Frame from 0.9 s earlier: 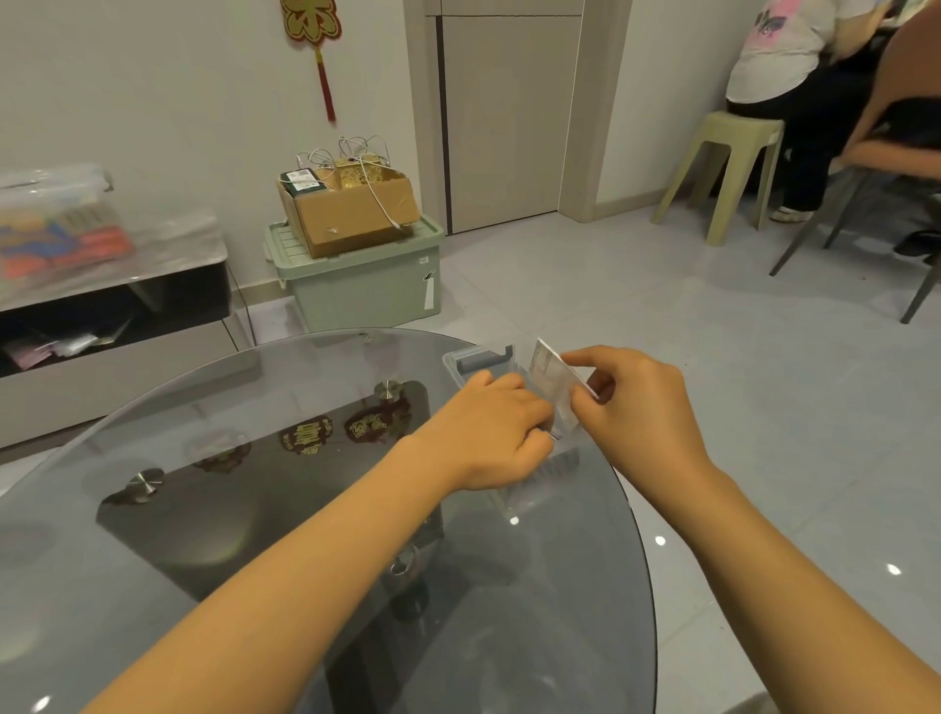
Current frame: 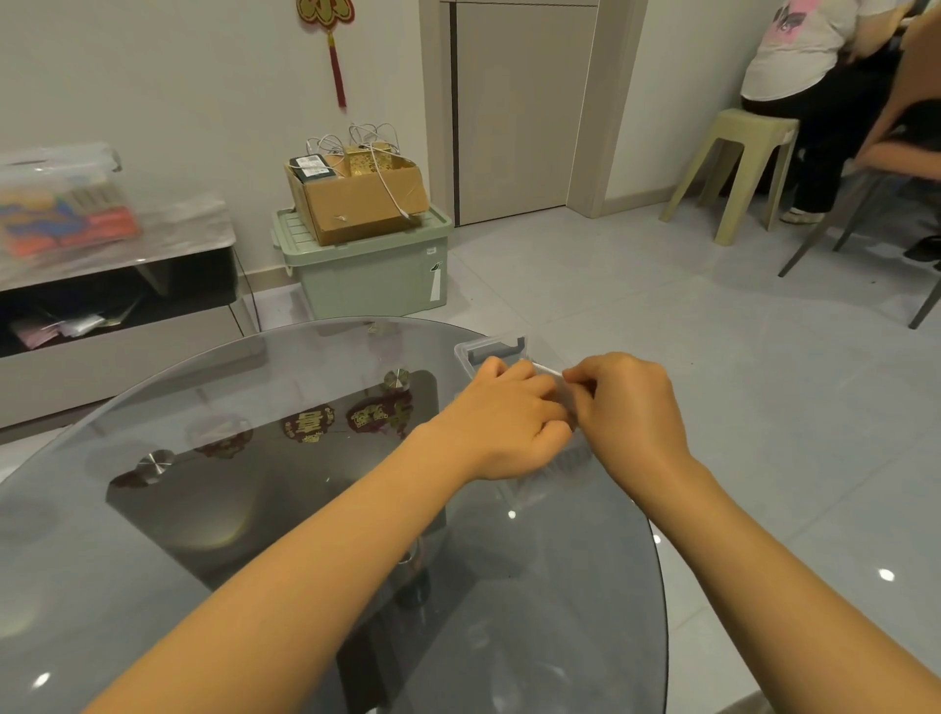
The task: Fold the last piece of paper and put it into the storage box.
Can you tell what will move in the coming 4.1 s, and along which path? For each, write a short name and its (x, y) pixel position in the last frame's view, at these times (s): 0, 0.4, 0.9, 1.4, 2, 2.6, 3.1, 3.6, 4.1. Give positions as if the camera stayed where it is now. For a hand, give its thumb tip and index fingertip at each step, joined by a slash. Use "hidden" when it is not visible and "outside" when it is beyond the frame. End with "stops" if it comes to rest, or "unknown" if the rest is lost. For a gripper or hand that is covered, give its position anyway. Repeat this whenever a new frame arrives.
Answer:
folded white paper: (556, 383) (554, 395) (563, 415) (562, 405) hidden hidden hidden hidden hidden
clear plastic storage box: (520, 409) (520, 409) (520, 409) (518, 407) (290, 498) (221, 441) (260, 423) (220, 466) (220, 466)
clear plastic box lid: hidden hidden hidden hidden (318, 560) (289, 545) (301, 546) (303, 518) (263, 421)
left hand: (559, 413)/(562, 437) (549, 411)/(536, 438) (554, 420)/(574, 412) (542, 434)/(544, 419) (357, 506)/(376, 486) (247, 450)/(269, 426) (285, 422)/(301, 402) (301, 557)/(302, 517) (167, 419)/(132, 393)
right hand: (574, 372)/(572, 385) (583, 391)/(577, 394) (582, 400)/(585, 412) (587, 393)/(574, 367) (383, 425)/(370, 390) (359, 533)/(376, 497) (361, 558)/(366, 556) (373, 486)/(377, 502) (349, 387)/(354, 355)

